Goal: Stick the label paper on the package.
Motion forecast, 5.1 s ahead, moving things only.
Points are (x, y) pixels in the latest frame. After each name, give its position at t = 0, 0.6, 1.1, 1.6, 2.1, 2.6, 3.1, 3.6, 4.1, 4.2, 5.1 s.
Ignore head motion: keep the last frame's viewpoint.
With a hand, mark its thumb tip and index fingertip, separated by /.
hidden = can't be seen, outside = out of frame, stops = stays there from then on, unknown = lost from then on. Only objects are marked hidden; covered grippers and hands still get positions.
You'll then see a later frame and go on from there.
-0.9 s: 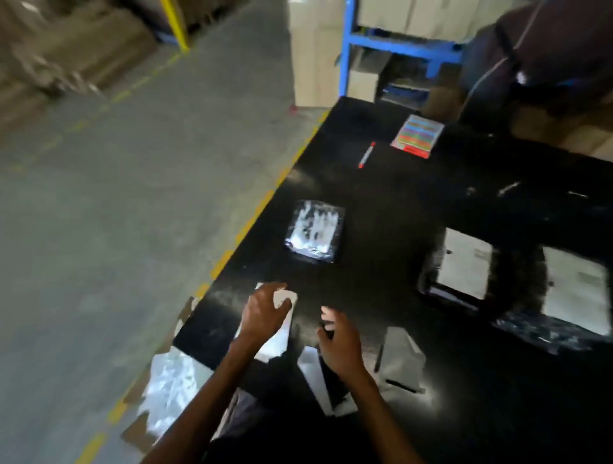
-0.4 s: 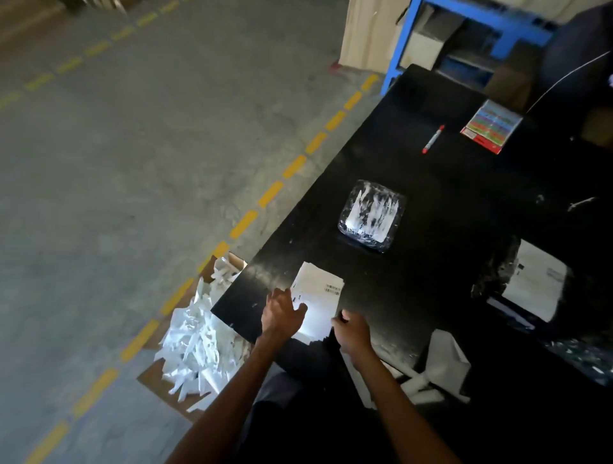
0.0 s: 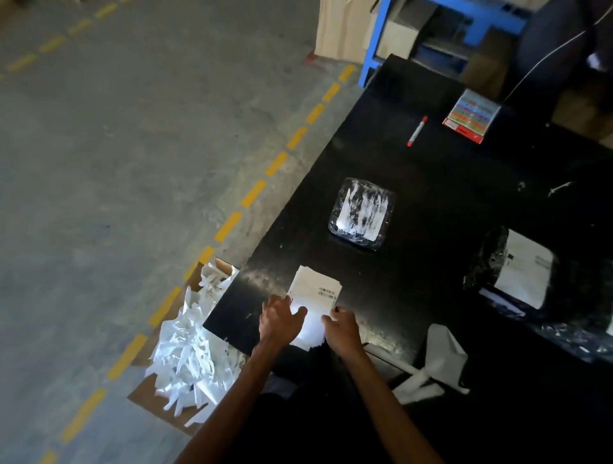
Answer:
white barcode shipping label: (312, 305) (349, 266) (453, 201) (459, 203) (449, 215) (461, 238) (470, 254) (420, 242) (410, 222) (414, 222) (366, 256)
translucent label backing sheet: hidden hidden hidden hidden hidden hidden hidden (402, 266) (513, 291) (541, 311) (372, 336)
left hand: (304, 306)/(292, 300) (356, 256)/(352, 250) (479, 191)/(478, 177) (491, 190)/(486, 179) (477, 202)/(474, 194) (489, 230)/(465, 249) (460, 235)/(468, 259) (400, 224)/(403, 241) (394, 199)/(388, 207) (399, 195)/(391, 201) (365, 247)/(363, 257)
right hand: (323, 319)/(327, 313) (382, 276)/(380, 273) (500, 261)/(492, 254) (506, 261)/(497, 256) (495, 263)/(489, 254) (490, 249)/(484, 246) (461, 251)/(466, 254) (438, 253)/(433, 264) (592, 333)/(590, 316) outside (410, 316)/(414, 306)

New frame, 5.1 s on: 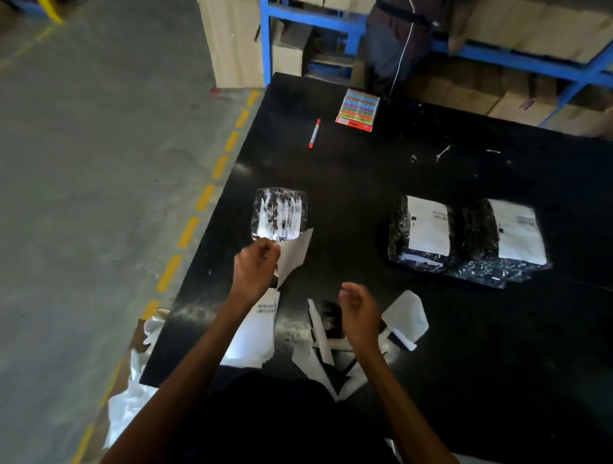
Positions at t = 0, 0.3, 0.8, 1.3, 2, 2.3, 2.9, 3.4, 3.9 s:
white barcode shipping label: (291, 255) (304, 235) (317, 218) (287, 210) (283, 210) (282, 210) (282, 208) (282, 209) (315, 200)
black plastic-wrapped package: (280, 216) (280, 216) (280, 216) (280, 216) (280, 216) (280, 216) (280, 216) (280, 216) (315, 204)
left hand: (276, 245)/(278, 255) (314, 254)/(311, 260) (319, 257)/(315, 246) (270, 193)/(277, 194) (271, 198)/(263, 194) (270, 196)/(258, 190) (269, 197)/(256, 181) (273, 206)/(255, 190) (303, 191)/(285, 183)
right hand: (341, 296)/(341, 286) (336, 233)/(330, 243) (326, 211)/(333, 200) (305, 196)/(307, 186) (294, 201)/(300, 197) (293, 202)/(299, 199) (293, 200)/(304, 179) (282, 211)/(305, 190) (320, 205)/(348, 189)

